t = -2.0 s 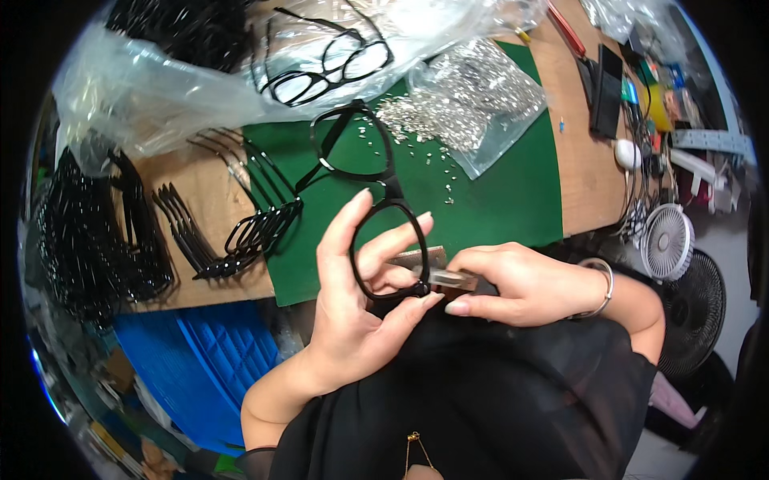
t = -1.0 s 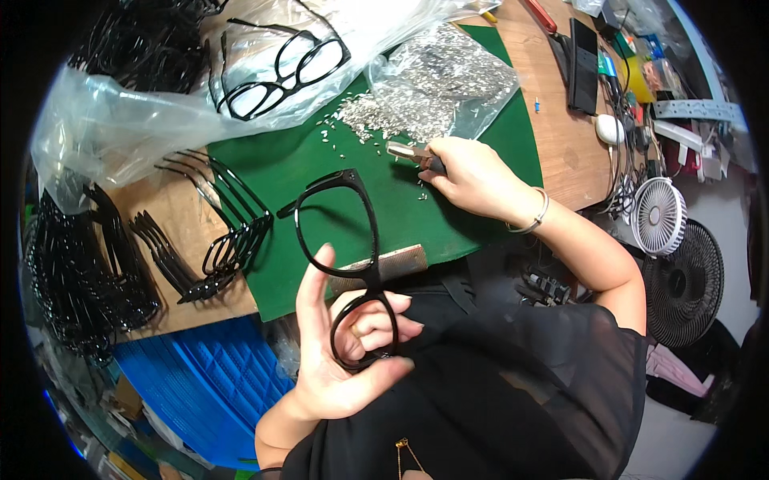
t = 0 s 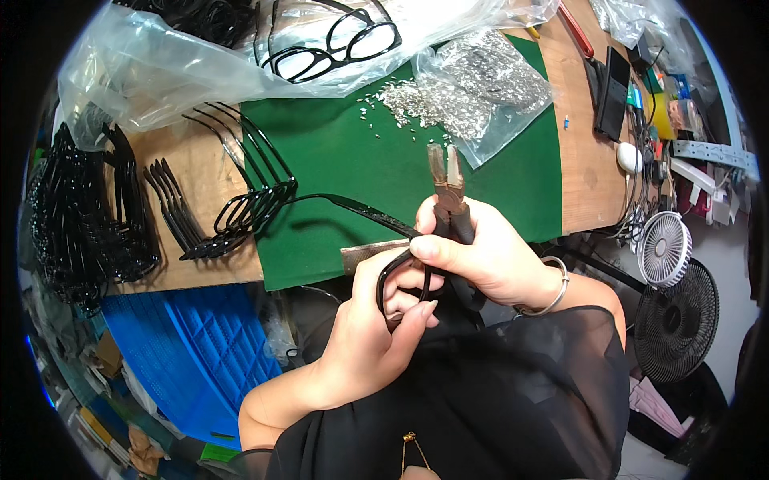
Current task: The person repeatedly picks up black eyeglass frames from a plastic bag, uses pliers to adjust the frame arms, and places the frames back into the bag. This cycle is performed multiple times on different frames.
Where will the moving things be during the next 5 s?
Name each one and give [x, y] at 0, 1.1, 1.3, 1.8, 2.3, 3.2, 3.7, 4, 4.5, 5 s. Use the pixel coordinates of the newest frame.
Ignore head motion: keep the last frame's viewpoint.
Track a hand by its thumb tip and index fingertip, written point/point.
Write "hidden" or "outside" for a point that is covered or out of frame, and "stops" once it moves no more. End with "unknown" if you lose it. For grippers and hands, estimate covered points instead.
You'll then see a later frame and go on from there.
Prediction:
metal pliers: [451, 198] [422, 301] [423, 296] [444, 253] [458, 211] [447, 201] [491, 193] [460, 156] [447, 163] [472, 229]
black eyeglass frame: [402, 258] [375, 310] [374, 307] [268, 197] hidden hidden hidden hidden hidden hidden
nested stack of black eyeglass frames: [234, 216] [234, 216] [234, 216] [234, 216] [240, 211] [131, 228] hidden hidden hidden hidden
black eyeglass frame: [344, 55] [344, 55] [344, 55] [344, 55] [344, 55] [344, 55] [351, 46] outside [322, 194] [350, 177]
left hand: [427, 305]/[405, 247] [395, 344]/[397, 317] [394, 337]/[399, 312] [287, 228]/[287, 196] [258, 242]/[239, 229] [105, 234]/[99, 206] [305, 50]/[304, 40] outside [404, 307]/[287, 184] [423, 257]/[326, 190]
right hand: [416, 239]/[421, 243] [425, 297]/[432, 280] [424, 293]/[437, 278] [434, 269]/[440, 247] [444, 235]/[451, 220] [439, 227]/[447, 213] [488, 211]/[492, 200] [466, 170]/[473, 162] [451, 180]/[464, 169] [421, 250]/[434, 241]

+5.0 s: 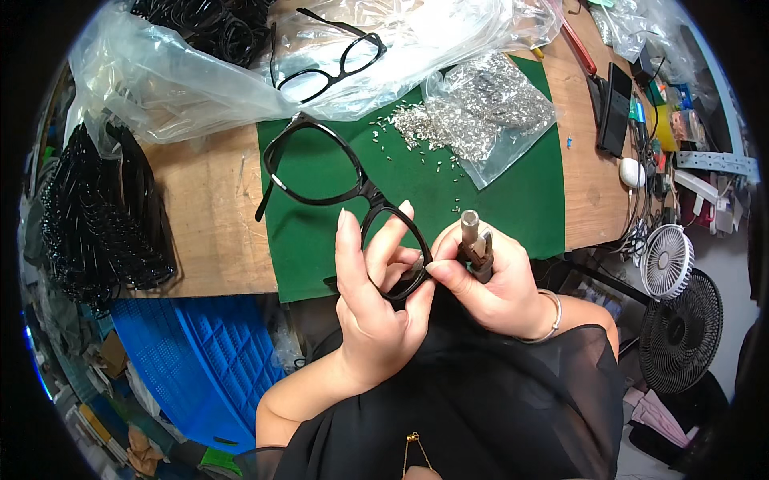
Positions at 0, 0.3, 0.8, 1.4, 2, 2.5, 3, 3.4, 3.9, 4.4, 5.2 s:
metal pliers: [476, 248] [464, 228] [432, 295] [455, 271] [459, 204] [455, 237] [461, 229] [458, 226] [429, 306] [428, 302] [452, 250]
black eyeglass frame: [364, 198] [377, 193] [372, 204] [348, 230] [381, 280] [399, 266] [397, 277] [401, 278] [380, 317] [383, 309] [257, 242]
left hand: [430, 273]/[344, 212] [432, 278]/[350, 202] [414, 306]/[338, 208] [393, 322]/[322, 226] [396, 316]/[389, 287] [428, 302]/[402, 252] [430, 323]/[410, 262] [427, 323]/[410, 265] [405, 361]/[403, 316] [396, 339]/[404, 313] [306, 73]/[296, 67]
right hand: [429, 267]/[441, 259] [430, 267]/[435, 258] [438, 322]/[443, 299] [460, 306]/[468, 275] [467, 222]/[469, 209] [415, 255]/[422, 249] [420, 261]/[416, 244] [420, 266]/[416, 247] [428, 324]/[430, 302] [428, 299]/[437, 283] [458, 262]/[461, 248]

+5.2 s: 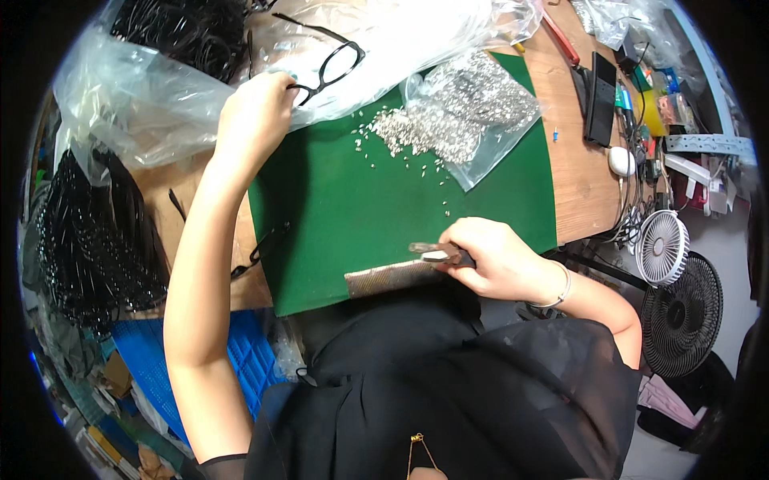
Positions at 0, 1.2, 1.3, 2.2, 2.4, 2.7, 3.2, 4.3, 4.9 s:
metal pliers: [445, 254] [477, 259] [478, 257] [458, 253] [447, 295] [433, 294] [440, 255] [467, 237] [448, 232]
black eyeglass frame: [316, 79] [374, 208] [374, 207] [382, 206] [378, 210] [378, 213] [366, 235] [394, 278] [404, 283]
left hand: [293, 82]/[283, 77] [436, 285]/[368, 224] [435, 284]/[367, 225] [425, 302]/[357, 214] [420, 313]/[353, 219] [415, 305]/[359, 216] [408, 321]/[347, 231] [417, 315]/[403, 268] [420, 328]/[412, 279]
right hand: [451, 266]/[453, 252] [438, 280]/[446, 270] [437, 280]/[445, 270] [434, 298]/[432, 283] [444, 319]/[448, 300] [443, 316]/[453, 296] [449, 273]/[457, 220] [428, 267]/[431, 262] [417, 270]/[422, 266]

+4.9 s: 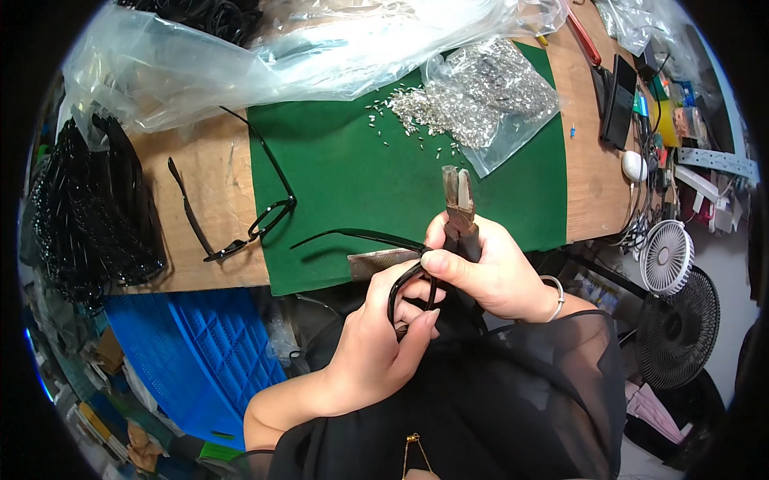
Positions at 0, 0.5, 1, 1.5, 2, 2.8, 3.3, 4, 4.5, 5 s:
metal pliers: [460, 216] [465, 233] [457, 290] [436, 304] [440, 264] [444, 221] [466, 194] [448, 185] [510, 233] [488, 233]
black eyeglass frame: [408, 270] [410, 282] [392, 305] [389, 310] [322, 237] hidden hidden hidden hidden hidden
black eyeglass frame: hidden hidden hidden hidden hidden hidden [325, 100] [384, 192] [397, 168] [415, 181]
left hand: [424, 319]/[418, 266] [430, 338]/[424, 280] [413, 359]/[413, 300] [404, 342]/[410, 317] [353, 287]/[318, 213] outside [156, 189]/[206, 107] [427, 307]/[351, 188] [458, 265]/[391, 179] [451, 298]/[385, 181]
right hand: [426, 256]/[430, 253] [429, 271]/[437, 267] [444, 309]/[450, 286] [433, 304]/[449, 287] [432, 282]/[440, 258] [456, 233]/[453, 211] [477, 216]/[480, 200] [452, 203]/[463, 196] [466, 253]/[473, 243] [472, 287]/[449, 272]

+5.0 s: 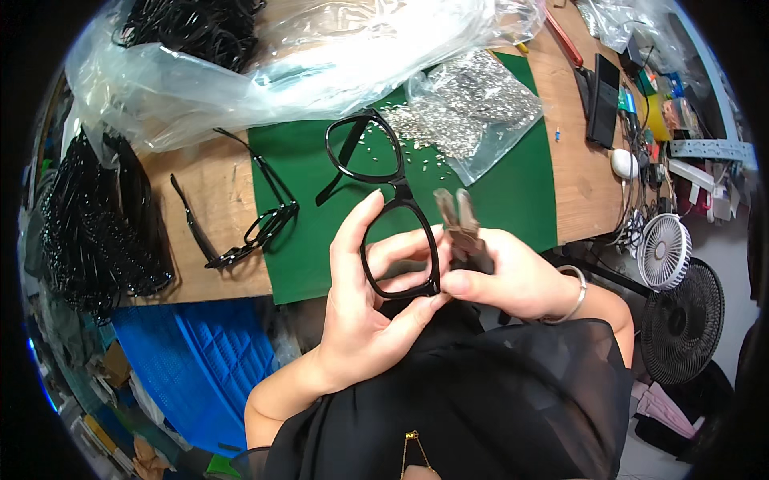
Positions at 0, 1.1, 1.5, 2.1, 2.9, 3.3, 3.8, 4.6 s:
metal pliers: [463, 234] [448, 247] [435, 167] [452, 232] [444, 224] [432, 300] [423, 305] [436, 208]
black eyeglass frame: [394, 192] [388, 194] [375, 254] [396, 260] [395, 276] [378, 315] [379, 312] [279, 204]
left hand: [435, 297]/[366, 193] [423, 292]/[373, 192] [404, 329]/[356, 242] [421, 299]/[398, 248] [420, 323]/[406, 262] [399, 359]/[399, 312] [397, 343]/[399, 318] [297, 210]/[275, 174]
right hand: [448, 284]/[431, 273] [449, 268]/[456, 253] [445, 183]/[453, 175] [420, 250]/[426, 246] [412, 262]/[417, 253] [434, 311]/[435, 296] [424, 306]/[435, 284] [419, 235]/[428, 226]

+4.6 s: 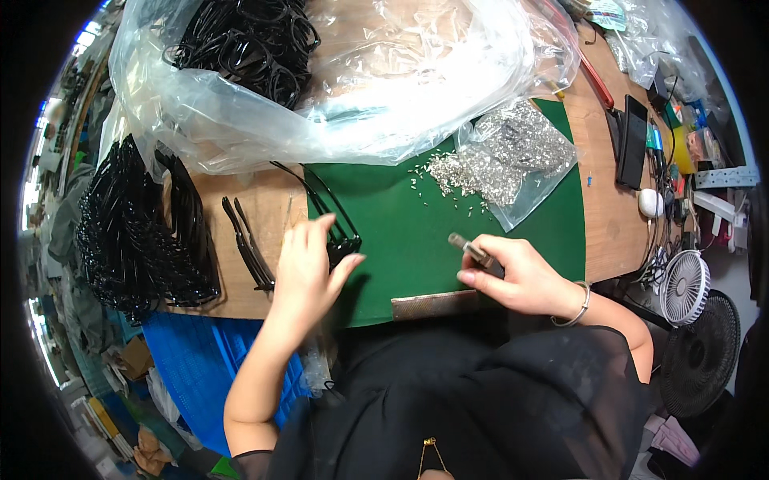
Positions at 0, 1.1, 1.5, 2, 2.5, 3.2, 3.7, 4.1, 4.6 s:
metal pliers: [478, 254] [476, 253] [472, 211] [542, 279] [517, 269] [510, 281] [476, 317] [502, 268] [467, 191]
black eyeglass frame: hidden [388, 268] [427, 285] [468, 226] [468, 221] [438, 233] [447, 239] [417, 264] [421, 323]
left hand: [350, 247]/[332, 212] [418, 353]/[403, 286] [446, 359]/[389, 277] [494, 307]/[460, 235] [489, 308]/[460, 231] [465, 326]/[413, 235] [469, 330]/[422, 237] [440, 368]/[385, 257] [428, 395]/[412, 319]
right hand: [463, 279]/[471, 270] [491, 264]/[490, 234] [484, 224]/[488, 217] [504, 296]/[508, 293] [490, 301]/[494, 298] [481, 323]/[474, 298] [481, 338]/[497, 321] [495, 290]/[500, 271] [476, 210]/[481, 203]

